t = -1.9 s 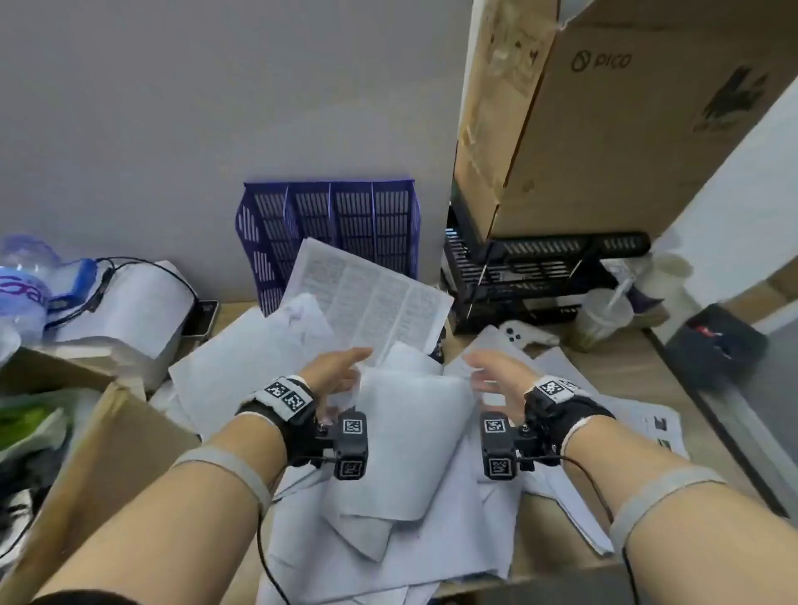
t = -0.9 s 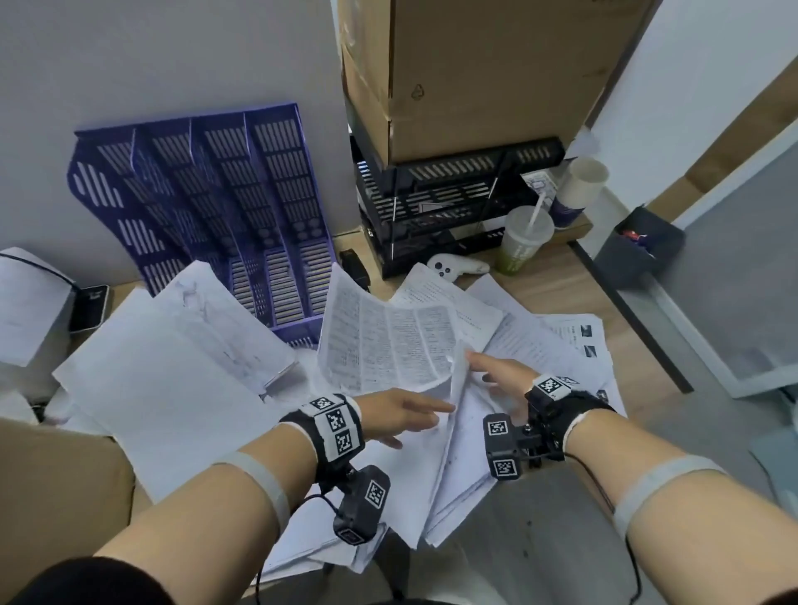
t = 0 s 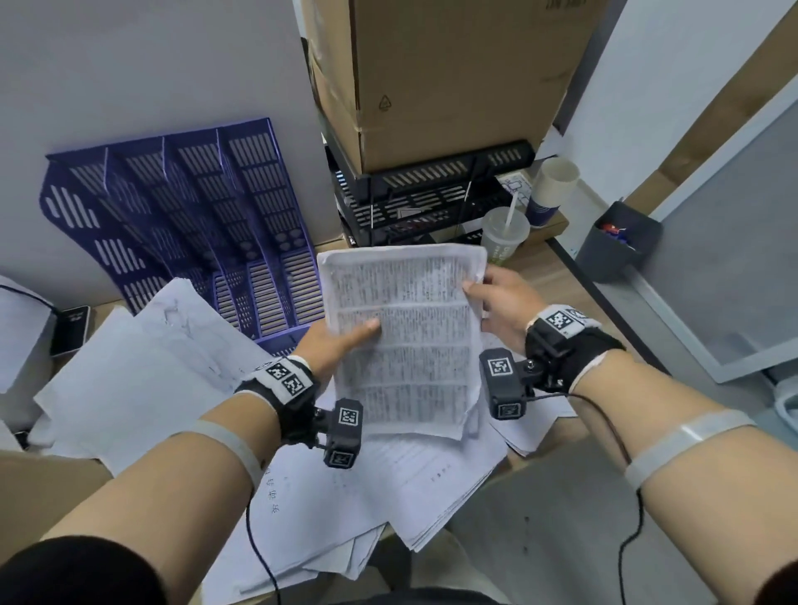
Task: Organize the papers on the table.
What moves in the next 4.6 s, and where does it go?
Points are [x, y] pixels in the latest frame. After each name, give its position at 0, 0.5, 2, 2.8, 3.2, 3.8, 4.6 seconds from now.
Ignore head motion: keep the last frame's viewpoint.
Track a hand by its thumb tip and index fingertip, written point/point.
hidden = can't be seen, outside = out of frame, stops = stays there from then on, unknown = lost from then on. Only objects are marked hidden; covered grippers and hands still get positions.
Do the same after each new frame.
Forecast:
densely printed paper sheets: [404, 339] [407, 419] [424, 334] [354, 295] [302, 445] [322, 484] [364, 441]
left hand: [380, 324]/[373, 313] [348, 420]/[329, 421] [332, 381]/[326, 362] [316, 321]/[324, 324] [230, 441]/[232, 433] [269, 516]/[245, 515] [303, 424]/[309, 416]
right hand: [463, 286]/[453, 278] [467, 396]/[459, 389] [457, 350]/[459, 356] [398, 308]/[391, 278] [345, 375]/[341, 379] [377, 432]/[395, 418] [390, 392]/[396, 380]

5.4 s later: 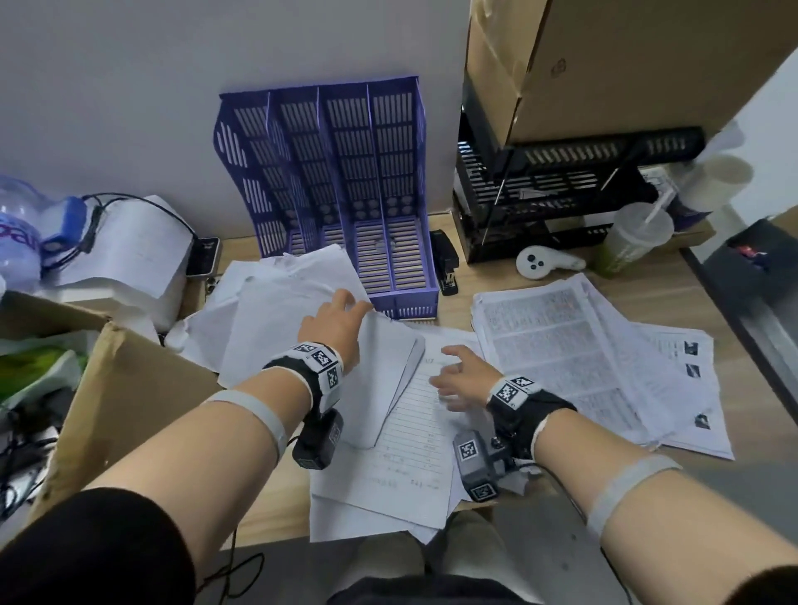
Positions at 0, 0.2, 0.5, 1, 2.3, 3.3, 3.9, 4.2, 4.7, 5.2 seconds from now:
white sheets with faint text: [355, 368] [340, 371] [335, 369] [322, 260] [565, 356] hidden hidden hidden hidden hidden
sheet with printed table: [405, 455] [405, 455] [405, 455] [405, 455] [412, 429] [542, 387] [559, 405] [573, 365] [560, 331] [560, 331]
stack of creased white papers: hidden hidden hidden hidden [307, 357] [314, 363] [314, 363] [314, 363] [329, 381] [315, 375]
left hand: [348, 345]/[367, 305] [335, 354]/[351, 316] [360, 389]/[352, 319] [300, 267]/[298, 271] [330, 408]/[310, 392] [424, 381]/[420, 379] [476, 364]/[479, 371] [483, 324]/[479, 315] [287, 430]/[260, 418] [265, 428]/[242, 423]
right hand: [430, 381]/[440, 354] [386, 375]/[419, 340] [393, 349]/[402, 326] [409, 158]/[407, 192] [449, 407]/[455, 410] [588, 359]/[589, 343] [606, 362]/[591, 355] [650, 331]/[654, 307] [413, 369]/[414, 347] [369, 339]/[369, 333]

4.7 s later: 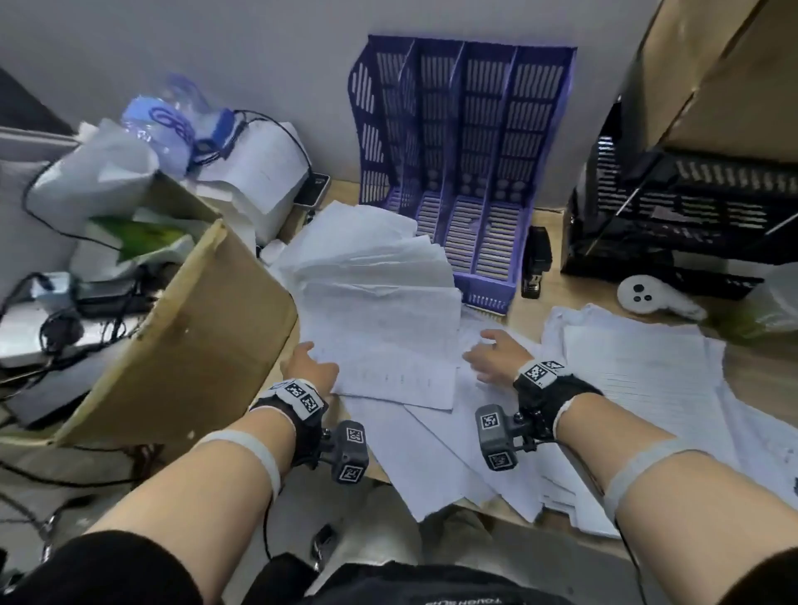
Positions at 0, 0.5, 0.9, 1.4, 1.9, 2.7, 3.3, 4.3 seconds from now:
stack of creased white papers: [380, 337] [371, 326] [470, 307] [659, 421] [646, 431] [661, 437] [680, 446] [791, 405]
left hand: [331, 366]/[313, 346] [314, 356]/[298, 345] [402, 301]/[387, 299] [572, 326]/[572, 326] [566, 372]/[553, 369] [634, 413]/[595, 397] [634, 401]/[622, 397] [747, 360]/[737, 338]
right hand: [463, 356]/[472, 336] [431, 312]/[433, 307] [550, 284]/[558, 298] [754, 473]/[754, 500] [726, 478]/[729, 486] [713, 460]/[758, 443] [708, 458]/[713, 447] [788, 450]/[797, 442]

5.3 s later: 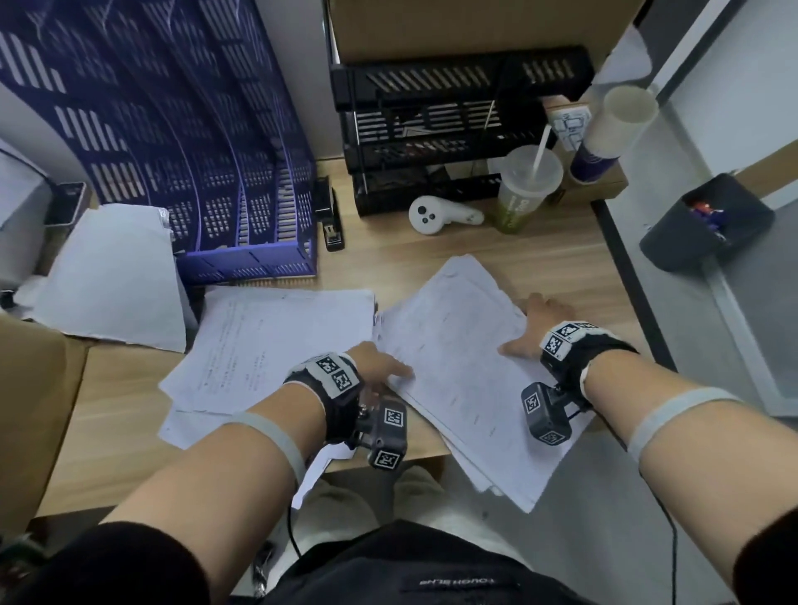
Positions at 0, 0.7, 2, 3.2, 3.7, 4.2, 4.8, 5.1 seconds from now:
stack of creased white papers: [474, 374] [454, 277] [477, 332] stops
white sheet with handwriting: [274, 349] [274, 349] [258, 369] [214, 397] [172, 400] [201, 362] [353, 323] [318, 420]
printed sheet with dark stripe: hidden hidden hidden hidden hidden [284, 446] [308, 361] [251, 340]
left hand: [420, 375]/[395, 373] [413, 256]/[409, 249] [270, 339]/[268, 328] [206, 391]/[194, 381] [207, 375]/[210, 363] [216, 351]/[213, 356] [240, 327]/[239, 330] [175, 289]/[141, 310]
right hand: [497, 352]/[529, 310] [508, 280]/[511, 264] [438, 340]/[436, 330] [395, 403]/[412, 395] [356, 361]/[372, 311] [414, 327]/[406, 320] [411, 338]/[431, 311] [301, 337]/[333, 283]

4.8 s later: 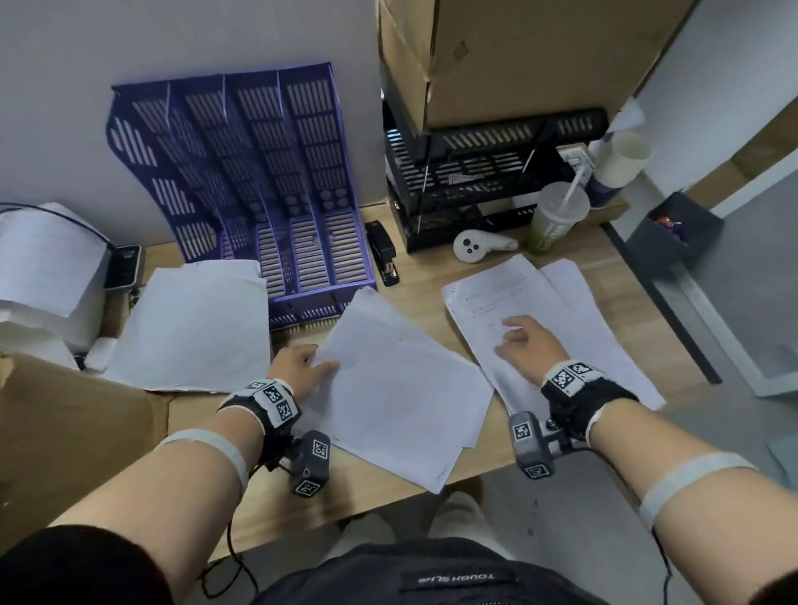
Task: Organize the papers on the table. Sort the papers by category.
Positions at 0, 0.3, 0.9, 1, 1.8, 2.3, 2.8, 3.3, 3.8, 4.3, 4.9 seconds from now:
white sheet with handwriting: [517, 331] [536, 404] [536, 404] [536, 404] hidden hidden hidden hidden hidden hidden hidden
printed sheet with dark stripe: [397, 387] [354, 371] [415, 275] [446, 268] [537, 326] [530, 299] [530, 299] [530, 299] [530, 299] hidden hidden
paper stack with dark stripe: [197, 327] [197, 327] [197, 327] [197, 327] [197, 327] [197, 327] [182, 329] [275, 205] [491, 294] [550, 354] [488, 345]
left hand: [336, 361]/[333, 365] [300, 328]/[278, 350] [363, 315]/[352, 317] [385, 357]/[395, 337] [455, 310]/[443, 300] [214, 381]/[211, 368] [198, 407]/[167, 363] [229, 239]/[233, 242] [441, 287]/[429, 286] [510, 367]/[472, 364] [445, 361]/[437, 346]
right hand: [497, 352]/[505, 327] [403, 362]/[417, 311] [480, 248]/[479, 258] [506, 270]/[504, 254] [605, 312]/[610, 282] [325, 350]/[308, 347] [214, 322]/[205, 318] [346, 141]/[357, 119] [550, 300]/[534, 271] [593, 348]/[612, 327] [519, 357]/[510, 335]

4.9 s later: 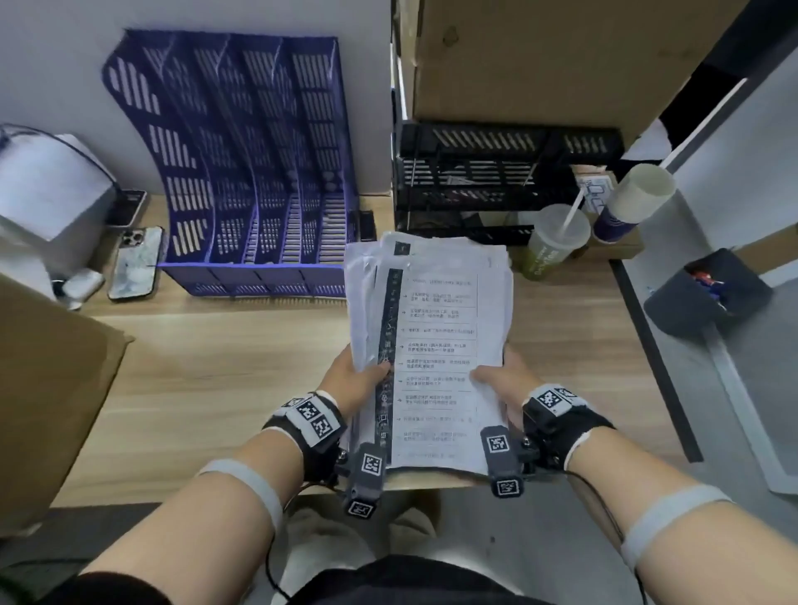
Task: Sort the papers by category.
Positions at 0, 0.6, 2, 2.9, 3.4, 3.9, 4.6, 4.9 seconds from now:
paper stack with dark stripe: [430, 355] [343, 300] [331, 397] [304, 360] stops
printed handout with dark stripe: hidden hidden hidden [380, 406] [377, 395] [370, 379] [606, 394] [589, 377]
left hand: [389, 363]/[387, 346] [297, 309]/[283, 274] [250, 372]/[247, 359] [342, 382]/[329, 367] [273, 374]/[263, 349] [325, 361]/[306, 345] [550, 372]/[549, 361] [453, 353]/[450, 336]
right hand: [472, 378]/[470, 353] [364, 310]/[370, 286] [386, 394]/[380, 393] [431, 411]/[428, 399] [422, 396]/[414, 387] [423, 382]/[415, 365] [699, 417]/[695, 393] [566, 381]/[559, 368]

